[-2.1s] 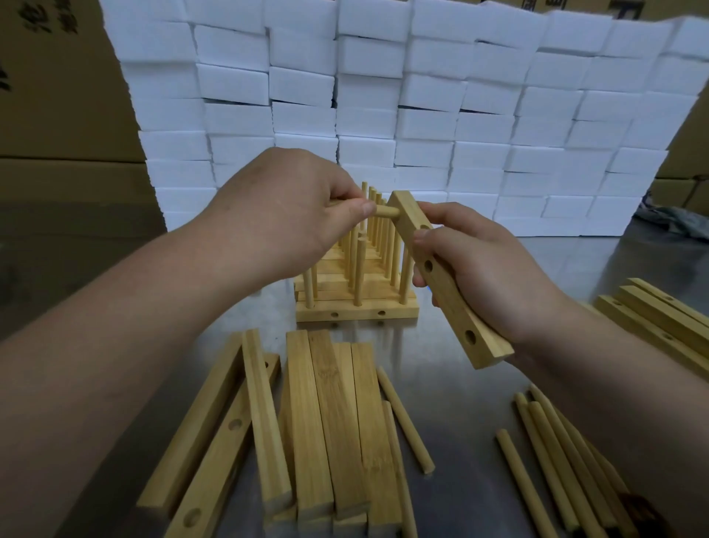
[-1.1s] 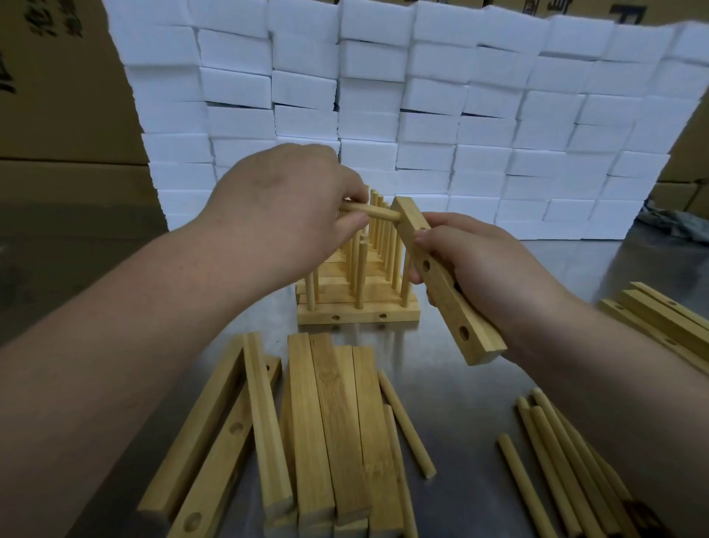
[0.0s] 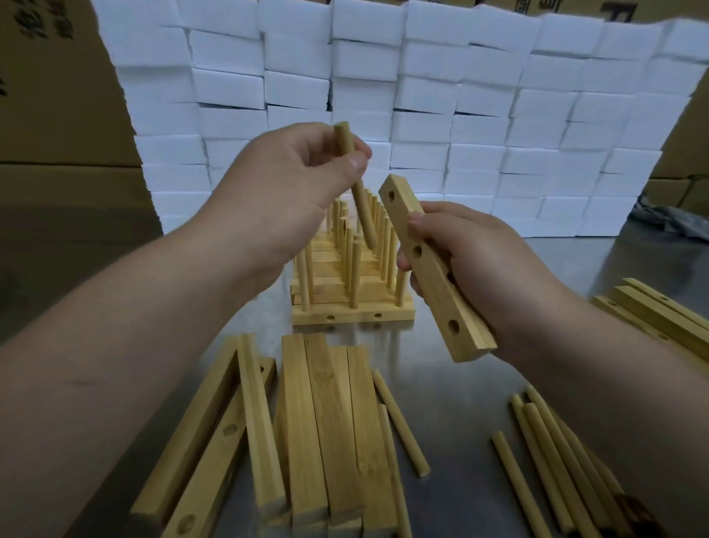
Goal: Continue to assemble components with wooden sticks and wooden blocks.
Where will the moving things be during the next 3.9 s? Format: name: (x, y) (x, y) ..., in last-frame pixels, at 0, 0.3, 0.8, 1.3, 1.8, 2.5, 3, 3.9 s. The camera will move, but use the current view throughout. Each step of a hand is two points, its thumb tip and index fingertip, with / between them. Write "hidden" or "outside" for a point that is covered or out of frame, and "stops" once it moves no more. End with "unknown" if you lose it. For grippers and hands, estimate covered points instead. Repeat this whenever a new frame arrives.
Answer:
drilled wooden block: (435, 270) (444, 266) (459, 254) (448, 266) (453, 263) (483, 232) (491, 223) (470, 225)
round wooden stick: (357, 186) (352, 158) (372, 185) (369, 187) (374, 190) (410, 159) (418, 148) (377, 156)
round wooden stick: (401, 423) (401, 423) (401, 423) (401, 423) (401, 423) (407, 435) (478, 340) (419, 222)
left hand: (360, 149)/(380, 151) (340, 141)/(347, 133) (348, 168)/(368, 156) (354, 172)/(360, 175) (360, 175)/(368, 195) (403, 398)/(419, 381) (453, 323)/(449, 329) (419, 218)/(432, 214)
right hand: (403, 213)/(384, 222) (412, 212)/(392, 229) (427, 204)/(409, 217) (414, 210)/(397, 237) (415, 207)/(391, 217) (479, 198)/(454, 197) (486, 186)/(465, 184) (451, 183)/(422, 172)

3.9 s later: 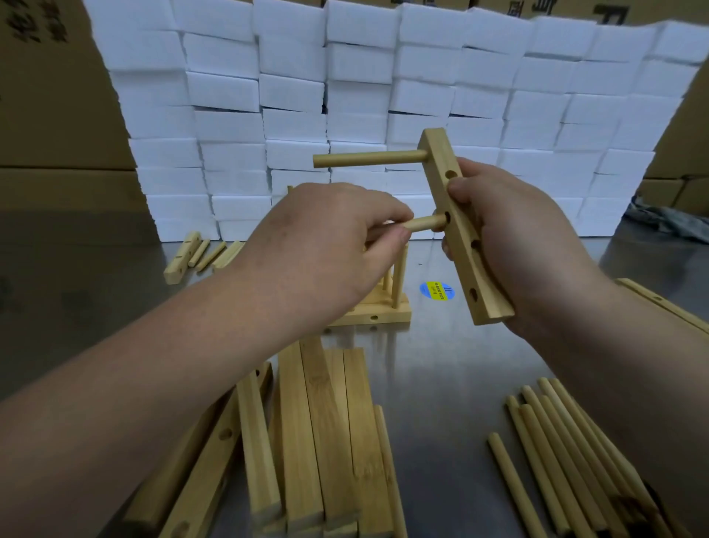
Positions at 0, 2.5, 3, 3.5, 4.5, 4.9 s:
drilled wooden block: (464, 227) (467, 233) (529, 186) (502, 199) (509, 190) (498, 196)
round wooden stick: (370, 159) (399, 157) (463, 101) (431, 115) (433, 115) (424, 116)
round wooden stick: (412, 225) (403, 199) (466, 148) (436, 168) (439, 176) (427, 183)
round wooden stick: (516, 485) hidden (468, 241) (449, 236) (456, 250) (447, 260)
right hand: (444, 185)/(415, 174) (455, 198)/(438, 212) (521, 146)/(503, 154) (494, 162)/(475, 175) (502, 157)/(487, 167) (496, 155)/(478, 149)

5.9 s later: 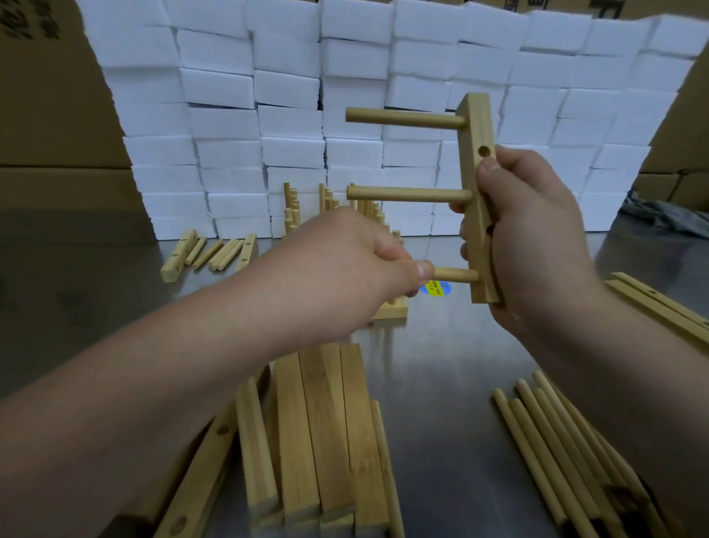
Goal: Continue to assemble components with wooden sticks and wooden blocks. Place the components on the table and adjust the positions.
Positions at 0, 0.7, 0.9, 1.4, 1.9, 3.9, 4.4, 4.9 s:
drilled wooden block: (479, 200) (459, 230) (439, 245) (410, 239) (330, 189) hidden hidden hidden
round wooden stick: (404, 118) (415, 115) (398, 132) (348, 126) (268, 84) (375, 197) stops
round wooden stick: (409, 194) (444, 139) (441, 149) (396, 140) (335, 114) (384, 208) stops
round wooden stick: (441, 274) (501, 164) (515, 165) (474, 149) (412, 139) (398, 218) stops
left hand: (446, 256)/(431, 291) (379, 213)/(391, 227) (391, 215)/(405, 249) (369, 194)/(384, 209) (301, 157)/(315, 169) unknown
right hand: (476, 157)/(463, 152) (434, 210)/(405, 200) (411, 220)/(380, 217) (390, 224)/(361, 230) (381, 215)/(382, 218) (449, 258)/(451, 267) unknown

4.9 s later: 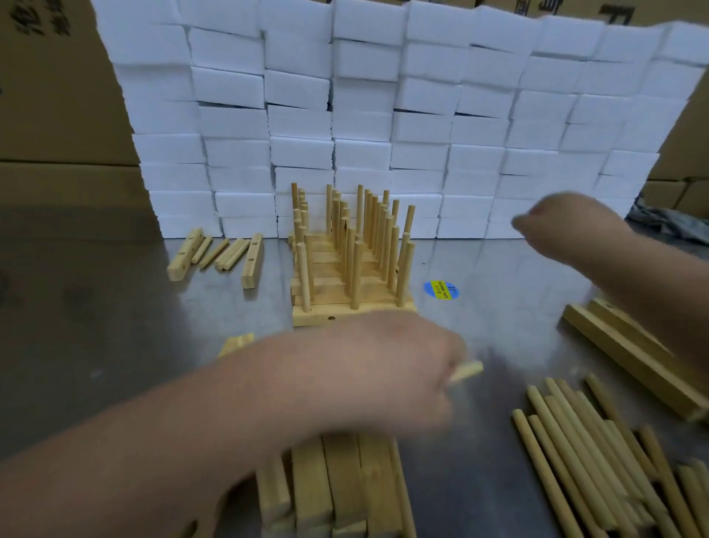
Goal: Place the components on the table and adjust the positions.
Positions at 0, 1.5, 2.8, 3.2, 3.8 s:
drilled wooden block: hidden (357, 386) (469, 295) (472, 301) (476, 302)
round wooden stick: (463, 372) (382, 255) (393, 210) stops
left hand: (438, 378)/(427, 376) (361, 260)/(355, 269) (381, 196)/(398, 204) (386, 199)/(401, 198) (400, 206)/(394, 208)
right hand: (522, 217)/(535, 239) (314, 421)/(316, 356) (446, 227)/(410, 207) (444, 233)/(410, 205) (446, 228)/(414, 227)

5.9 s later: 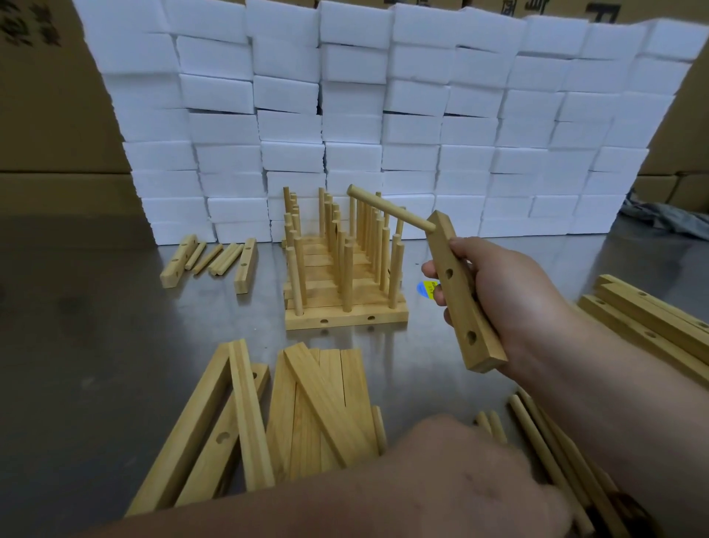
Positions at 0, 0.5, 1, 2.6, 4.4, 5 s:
drilled wooden block: (464, 292) (469, 284) (522, 232) (475, 264) (511, 237) (507, 237)
round wooden stick: (391, 209) (399, 202) (459, 142) (395, 174) (445, 162) (441, 154)
round wooden stick: hidden hidden hidden (432, 251) (446, 208) (440, 202)
round wooden stick: hidden hidden (489, 465) (489, 465) hidden (454, 266)
right hand: (446, 245)/(421, 260) (451, 240)/(425, 259) (512, 185)/(485, 193) (462, 208)/(436, 232) (504, 198)/(490, 187) (499, 195)/(488, 190)

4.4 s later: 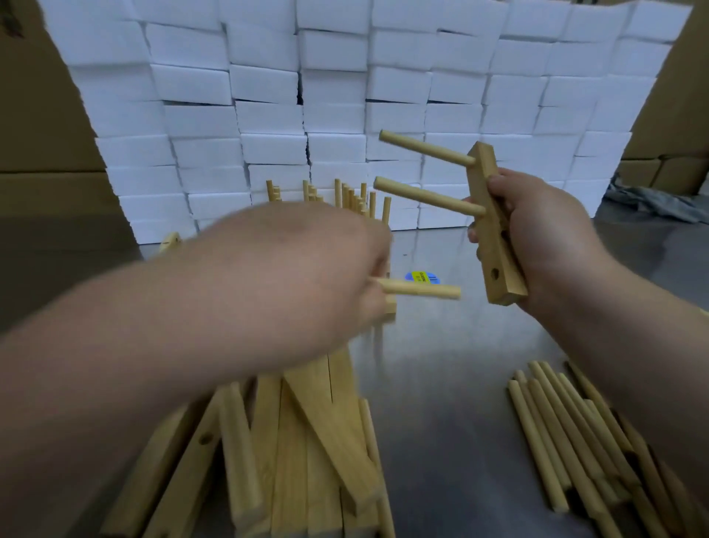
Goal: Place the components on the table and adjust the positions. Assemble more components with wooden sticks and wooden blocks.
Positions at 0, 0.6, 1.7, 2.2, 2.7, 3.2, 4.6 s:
drilled wooden block: (494, 224) (490, 224) (486, 226) (479, 240) (473, 241) (452, 230) (407, 273)
round wooden stick: (427, 149) (421, 141) (418, 137) (412, 157) (413, 155) (397, 157) hidden
round wooden stick: (429, 196) (422, 190) (418, 197) (413, 217) (412, 215) (406, 195) (394, 228)
round wooden stick: hidden (437, 255) (452, 284) (446, 297) (435, 295) (416, 247) (410, 247)
right hand: (487, 184)/(472, 173) (481, 181)/(470, 176) (484, 179)/(466, 160) (480, 192)/(453, 175) (470, 200)/(448, 202) (441, 230)/(438, 226) (418, 249)/(419, 249)

